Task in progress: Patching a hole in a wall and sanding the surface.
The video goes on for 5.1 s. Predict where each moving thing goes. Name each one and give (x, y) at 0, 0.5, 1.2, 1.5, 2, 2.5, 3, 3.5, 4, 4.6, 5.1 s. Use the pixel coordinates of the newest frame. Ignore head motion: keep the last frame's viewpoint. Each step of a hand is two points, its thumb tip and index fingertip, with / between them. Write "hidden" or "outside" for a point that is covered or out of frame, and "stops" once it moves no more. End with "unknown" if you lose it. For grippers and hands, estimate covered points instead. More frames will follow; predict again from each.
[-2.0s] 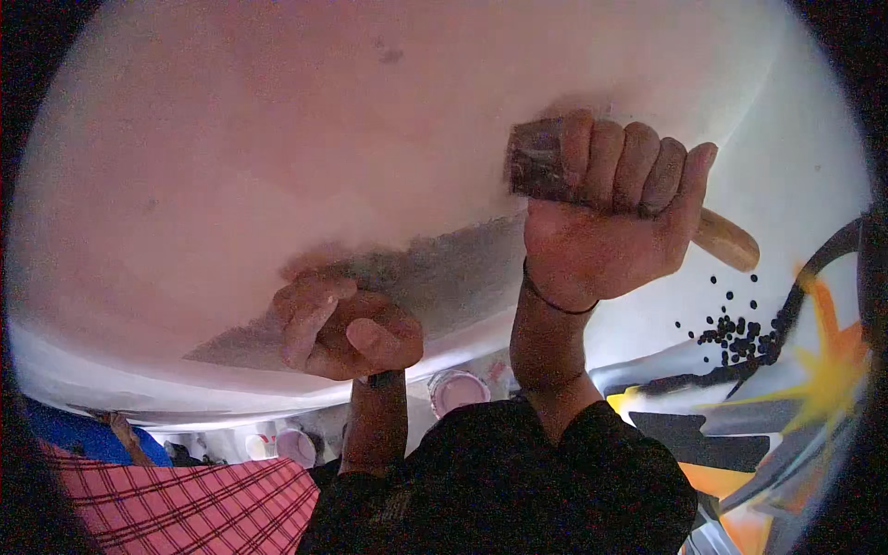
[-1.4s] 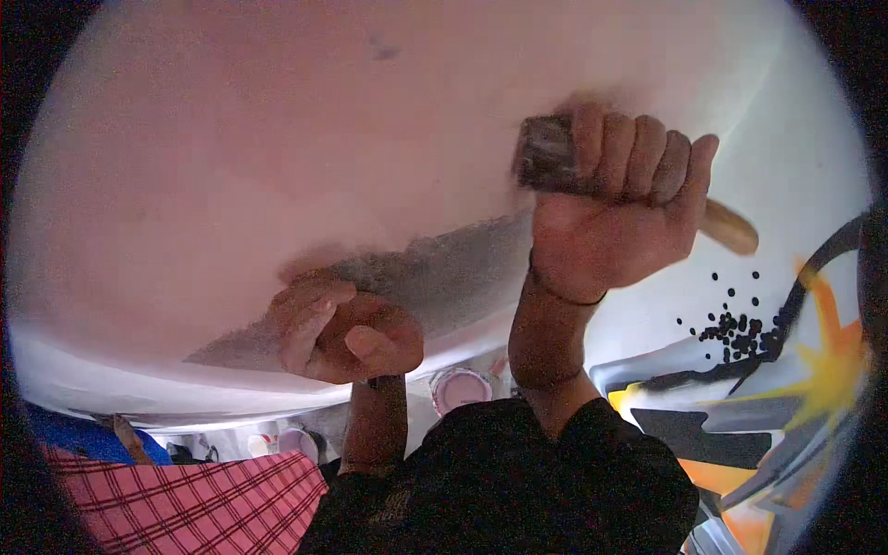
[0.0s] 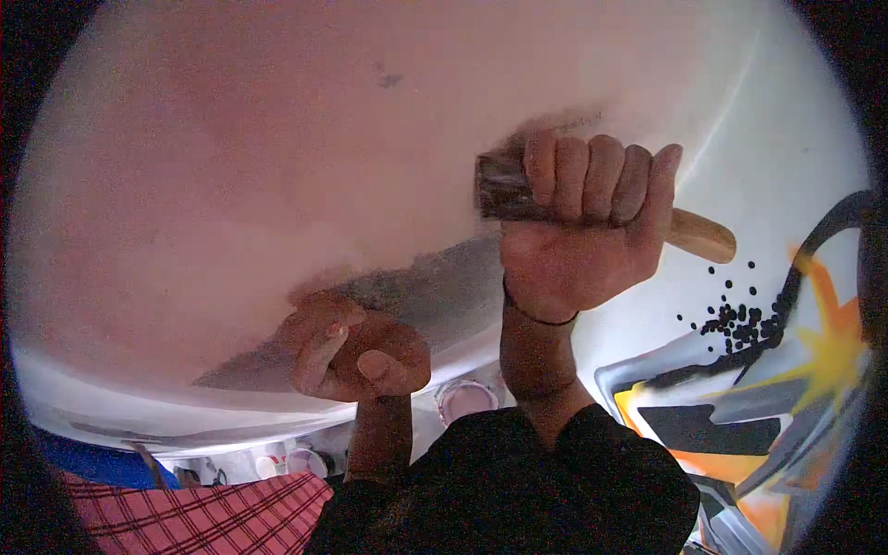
metal putty scraper with wooden handle: (604, 205) (620, 193) (618, 202) (593, 212) (577, 223) (574, 231) (581, 215) (586, 204) (583, 213) (552, 226) (566, 221)
left hand: (360, 352)/(336, 325) (359, 354)/(335, 328) (364, 358)/(344, 333) (365, 359)/(335, 332) (367, 360)/(345, 330) (286, 378)/(274, 355) (255, 382)/(248, 366) (261, 382)/(247, 366) (274, 387)/(255, 371) (269, 400)/(252, 375) (276, 385)/(254, 368)
right hand: (681, 155)/(632, 224) (693, 155)/(650, 215) (690, 161)/(648, 224) (673, 166)/(619, 236) (665, 174)/(603, 246) (655, 180)/(595, 249) (665, 169)/(610, 236) (657, 159)/(605, 227) (655, 159)/(599, 232) (640, 168)/(579, 248) (647, 163)/(589, 244)

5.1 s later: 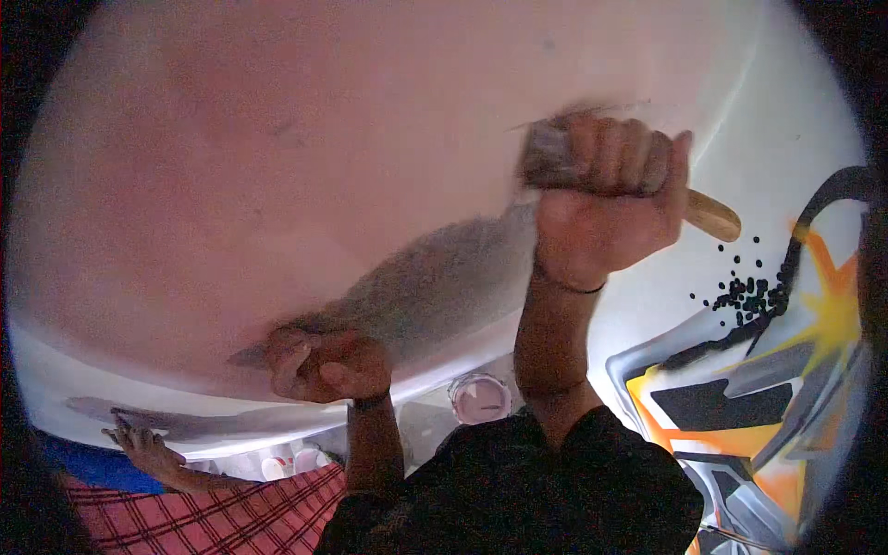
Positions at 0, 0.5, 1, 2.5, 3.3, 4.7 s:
metal putty scraper with wooden handle: (633, 180) (624, 186) (615, 192) (575, 209) (604, 213) (538, 226)
left hand: (328, 363)/(299, 348) (320, 368)/(299, 350) (336, 369)/(311, 353) (314, 405)/(300, 370) (338, 367)/(323, 351) (294, 367)/(275, 359)
right hand: (689, 137)/(652, 198) (688, 137)/(648, 198) (677, 144)/(636, 205) (642, 155)/(593, 229) (663, 172)/(608, 227) (606, 162)/(558, 229)

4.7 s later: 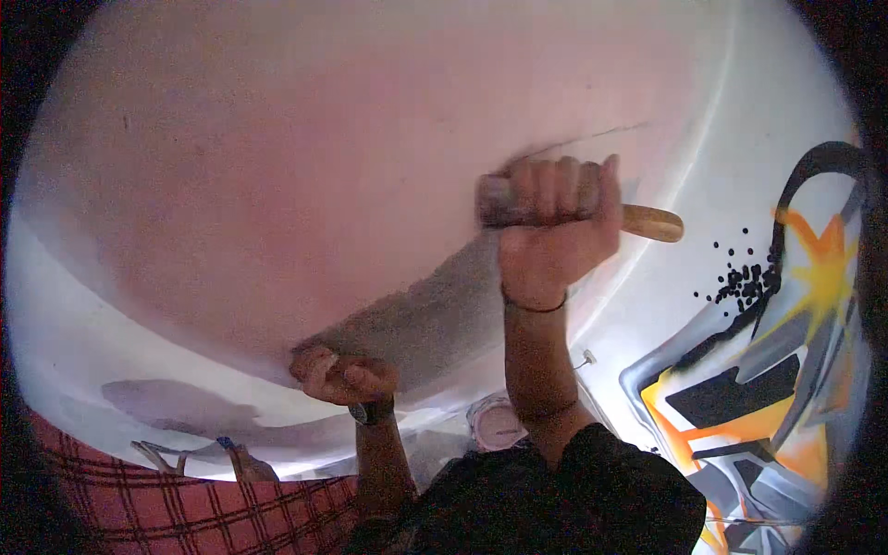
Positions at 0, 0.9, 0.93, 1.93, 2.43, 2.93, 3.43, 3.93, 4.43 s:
metal putty scraper with wooden handle: (580, 210) (577, 206) (594, 199) (594, 204) (590, 210) (572, 222) (555, 226) (521, 234) (509, 245)
left hand: (350, 360)/(329, 354) (347, 372)/(328, 361) (350, 371)/(329, 360) (358, 360)/(326, 356) (365, 367)/(340, 364) (361, 372)/(340, 363) (371, 376)/(345, 361) (349, 391)/(333, 369) (369, 370)/(345, 361)
right hand: (624, 160)/(594, 211) (619, 159)/(596, 210) (628, 160)/(604, 208) (624, 162)/(595, 217) (615, 164)/(585, 226) (625, 171)/(598, 223) (595, 172)/(566, 235) (572, 174)/(544, 242) (563, 181)/(531, 252)

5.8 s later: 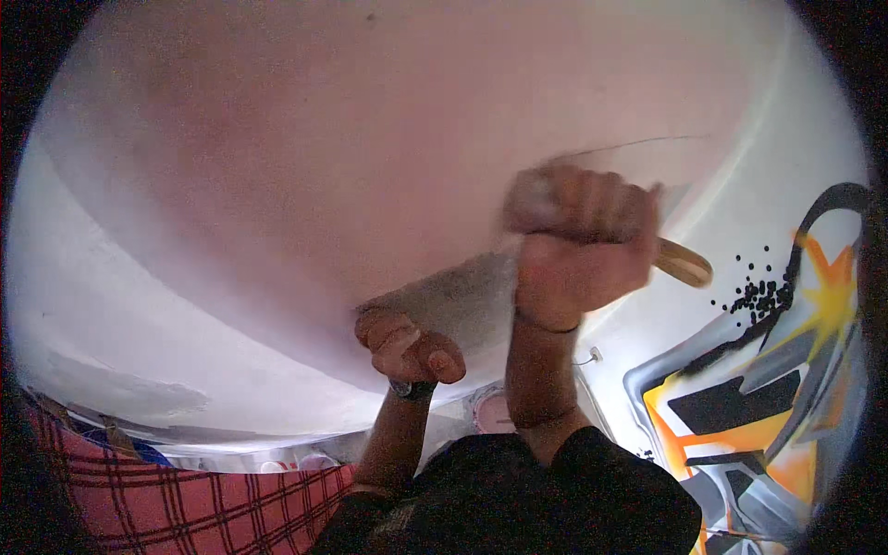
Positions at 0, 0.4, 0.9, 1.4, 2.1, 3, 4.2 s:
metal putty scraper with wooden handle: (610, 229) (637, 214) (605, 229) (604, 326) (596, 285) (596, 219) (513, 244)
left hand: (437, 346)/(411, 328) (422, 361)/(405, 340) (435, 351)/(419, 331) (498, 337)/(466, 310) (555, 268)/(571, 257) (544, 201)/(591, 194) (400, 224)/(460, 212)
right hand: (660, 181)/(622, 238) (667, 177)/(634, 229) (641, 180)/(605, 236) (639, 288)/(613, 322) (614, 306)/(615, 285) (618, 228)/(625, 206) (560, 252)/(572, 222)

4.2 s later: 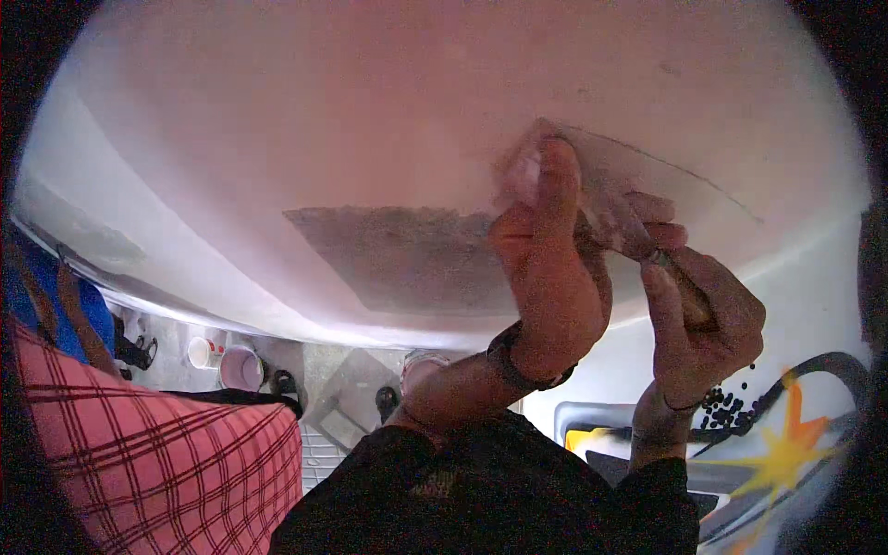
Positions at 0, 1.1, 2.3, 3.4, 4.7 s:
metal putty scraper with wooden handle: (631, 239) (665, 245) (644, 241) (644, 247) (621, 225)
left hand: (547, 158)/(606, 183) (583, 166)/(633, 192) (586, 182)/(635, 207) (582, 182)/(635, 209) (535, 151)/(585, 158)
right hand: (653, 269)/(678, 251) (672, 269)/(701, 252) (668, 268)/(696, 252) (668, 275)/(693, 258) (646, 259)/(676, 238)

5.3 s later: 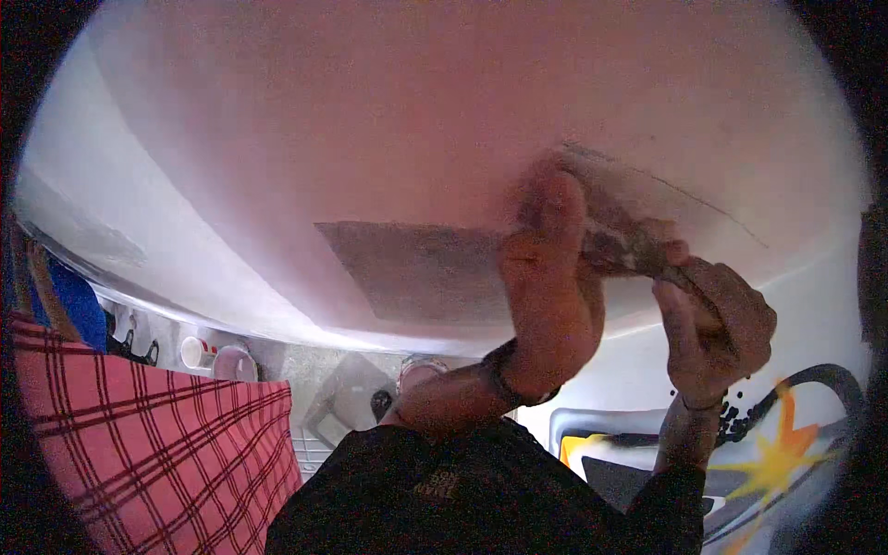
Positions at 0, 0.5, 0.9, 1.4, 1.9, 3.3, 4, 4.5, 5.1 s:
metal putty scraper with wooden handle: (641, 255) (635, 253) (633, 255) (616, 245) (631, 253) (637, 248) (644, 286) (590, 215) (621, 241)
left hand: (559, 189)/(609, 203) (571, 192)/(617, 210) (572, 197)/(619, 205) (562, 189)/(601, 193) (571, 189)/(608, 199) (571, 186)/(627, 207) (560, 211)/(627, 231) (509, 154)/(569, 169) (551, 176)/(608, 196)
right hand: (660, 286)/(688, 266) (651, 282)/(676, 267) (651, 281)/(674, 266) (629, 278)/(657, 262) (643, 280)/(668, 260) (667, 287)/(699, 268) (664, 315)/(699, 301) (630, 252)/(659, 234) (652, 275)/(682, 258)

